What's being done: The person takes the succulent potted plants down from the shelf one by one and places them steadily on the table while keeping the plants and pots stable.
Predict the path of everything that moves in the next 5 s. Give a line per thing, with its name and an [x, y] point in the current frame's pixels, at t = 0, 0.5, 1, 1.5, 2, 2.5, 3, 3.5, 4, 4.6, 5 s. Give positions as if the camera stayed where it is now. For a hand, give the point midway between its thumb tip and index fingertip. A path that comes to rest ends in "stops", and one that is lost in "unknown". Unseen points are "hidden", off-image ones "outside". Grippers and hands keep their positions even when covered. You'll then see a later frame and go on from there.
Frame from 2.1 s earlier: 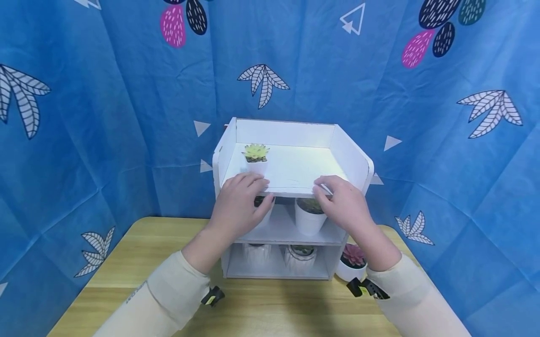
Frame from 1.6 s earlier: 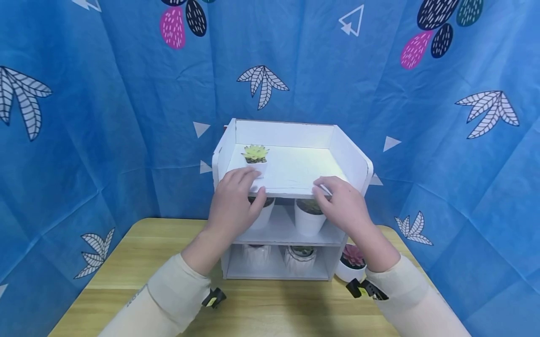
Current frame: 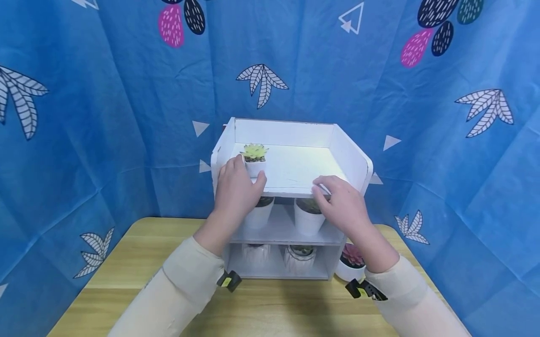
light green succulent in small square white pot: [255, 161] [254, 160] [254, 159] [254, 160] [254, 162] [254, 167] [252, 170] [249, 173] [241, 177] [225, 188] [214, 193]
left hand: [247, 163] [248, 161] [250, 160] [250, 161] [250, 163] [250, 168] [250, 172] [247, 176] [240, 180] [225, 188] [215, 191]

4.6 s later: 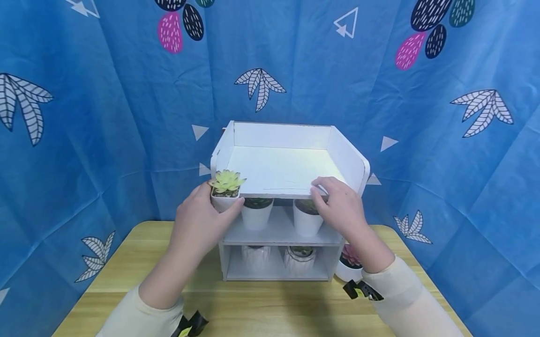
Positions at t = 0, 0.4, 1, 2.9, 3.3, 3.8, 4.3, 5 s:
light green succulent in small square white pot: [226, 192] [216, 197] [202, 205] [192, 236] [192, 241] [197, 248] [200, 253] [203, 257]
left hand: [226, 191] [216, 195] [202, 204] [189, 237] [190, 242] [193, 249] [198, 253] [200, 261]

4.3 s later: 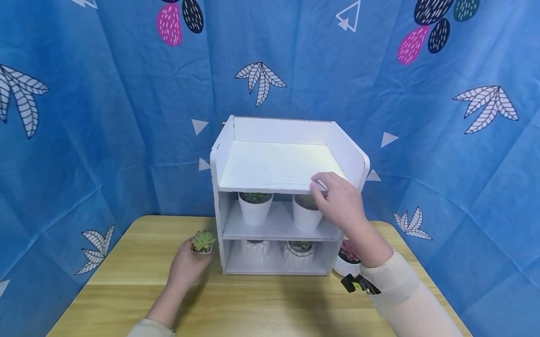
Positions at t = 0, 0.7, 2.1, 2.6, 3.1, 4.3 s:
light green succulent in small square white pot: [202, 246] [205, 251] [204, 255] [204, 255] [204, 255] [207, 260]
left hand: [201, 246] [203, 254] [202, 257] [202, 258] [200, 259] [193, 248]

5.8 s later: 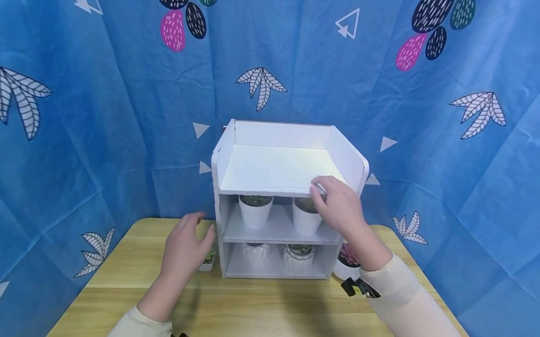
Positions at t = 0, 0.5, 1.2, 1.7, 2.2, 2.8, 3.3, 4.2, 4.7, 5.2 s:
left hand: [204, 222] [209, 213] [217, 202] [232, 193] [241, 186] [252, 177] [257, 177] [257, 180] stops

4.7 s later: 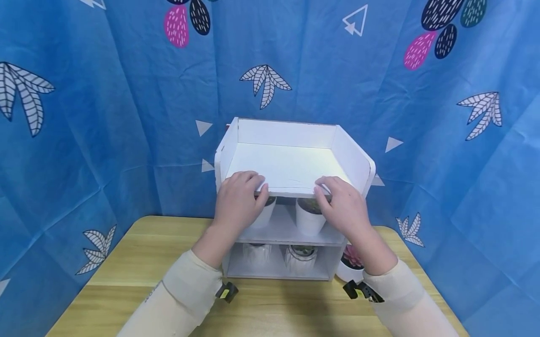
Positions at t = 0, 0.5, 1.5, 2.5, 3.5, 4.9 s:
right hand: [312, 186] [312, 186] [313, 188] [322, 189] [328, 209] [324, 216]

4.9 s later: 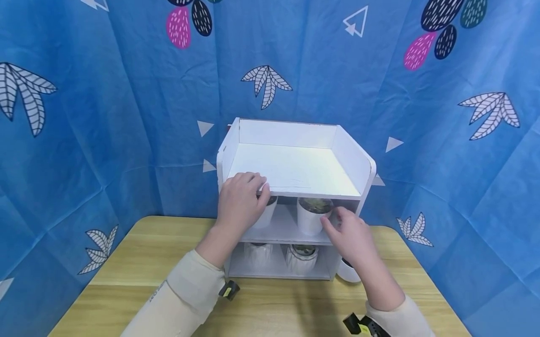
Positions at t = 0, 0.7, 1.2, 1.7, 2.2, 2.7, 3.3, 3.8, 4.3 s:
green succulent in round white pot: [313, 216] [313, 216] [314, 215] [314, 215] [314, 215] [313, 215] [315, 219] [317, 224] [321, 230]
right hand: [325, 216] [319, 208] [317, 205] [317, 203] [316, 202] [315, 201] [316, 207] [317, 215] [324, 223]

